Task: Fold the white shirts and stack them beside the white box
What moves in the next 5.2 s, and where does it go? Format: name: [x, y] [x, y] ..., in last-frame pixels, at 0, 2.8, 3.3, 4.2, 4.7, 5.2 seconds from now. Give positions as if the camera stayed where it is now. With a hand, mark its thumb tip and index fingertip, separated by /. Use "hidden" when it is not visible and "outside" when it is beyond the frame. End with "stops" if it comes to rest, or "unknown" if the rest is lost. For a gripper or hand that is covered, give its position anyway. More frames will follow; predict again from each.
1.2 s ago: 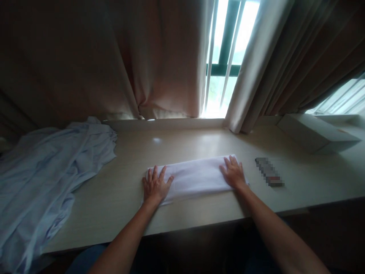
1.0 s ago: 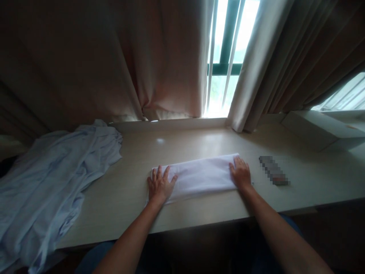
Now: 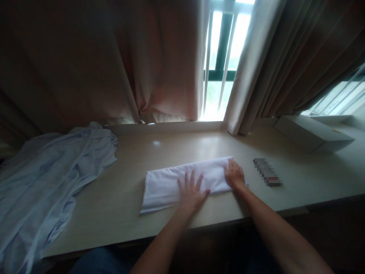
folded white shirt: [193, 181] [214, 178] [212, 179] [209, 180] [207, 180] [206, 177]
left hand: [210, 190]/[203, 174] [225, 166]/[222, 158] [225, 161]/[220, 154] [205, 174]/[202, 163] [208, 179]/[203, 165] [210, 190]/[206, 171]

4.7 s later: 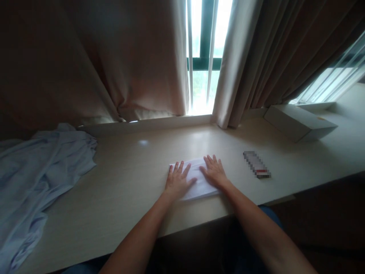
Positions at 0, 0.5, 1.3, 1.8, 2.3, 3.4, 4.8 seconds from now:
folded white shirt: [196, 179] [193, 177] [189, 181] stops
left hand: [196, 179]/[190, 164] [198, 190]/[193, 171] [193, 193]/[188, 174] [186, 181]/[177, 167] [182, 186]/[176, 173] [160, 171]/[160, 165] [177, 187]/[177, 186]
right hand: [201, 167]/[205, 158] [196, 180]/[198, 163] unknown

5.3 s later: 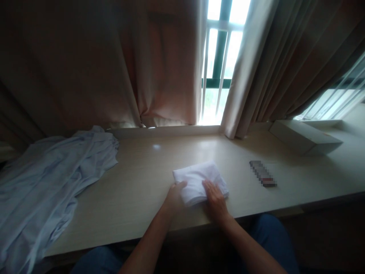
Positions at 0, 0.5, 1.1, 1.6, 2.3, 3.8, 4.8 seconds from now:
folded white shirt: [199, 183] [201, 171] [194, 186] [195, 188] [198, 187] [193, 201] [198, 202]
left hand: [187, 182]/[190, 181] [171, 170]/[186, 171] [177, 184]/[177, 179] [174, 183]/[170, 176] [177, 187]/[171, 182] [186, 193]/[185, 179] [192, 194]/[194, 179]
right hand: [206, 199]/[202, 182] [211, 172]/[210, 169] [214, 190]/[215, 191] [213, 185]/[215, 186] [218, 189]/[219, 189] [203, 196]/[204, 196] [201, 180]/[203, 185]

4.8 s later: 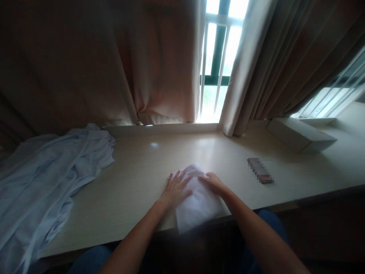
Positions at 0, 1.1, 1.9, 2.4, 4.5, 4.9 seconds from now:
folded white shirt: [197, 200] [212, 189] [285, 153] [287, 167] [275, 164] [275, 164]
smartphone: [260, 170] [260, 170] [260, 170] [260, 170] [203, 142] [204, 142]
left hand: [191, 192]/[192, 177] [182, 179]/[177, 171] stops
right hand: [199, 178]/[202, 183] [221, 180]/[216, 176] [294, 150]/[292, 146] [289, 156]/[294, 153] [201, 147]/[209, 142] [202, 147]/[211, 142]

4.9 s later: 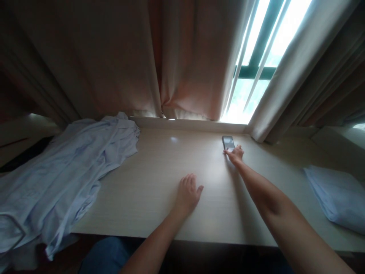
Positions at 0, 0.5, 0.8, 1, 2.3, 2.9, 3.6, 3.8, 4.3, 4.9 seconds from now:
folded white shirt: [339, 197] [339, 197] hidden hidden [318, 180] stops
smartphone: [229, 145] [230, 145] [230, 145] [230, 145] [229, 145] [230, 147] [233, 148] [233, 149] [233, 148] [257, 160]
right hand: [225, 150]/[236, 146] [291, 178]/[307, 168] unknown

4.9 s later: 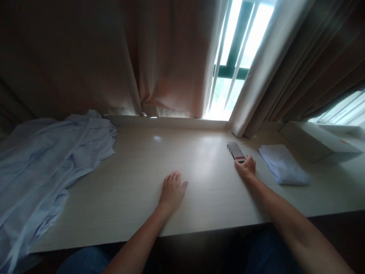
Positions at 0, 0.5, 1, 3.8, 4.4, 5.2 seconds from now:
smartphone: [237, 153] [257, 160] stops
right hand: [236, 161]/[248, 155] [256, 169]/[271, 165] [246, 174]/[256, 167] [231, 187]/[231, 186] [226, 185]/[224, 184] [194, 214]/[189, 205]

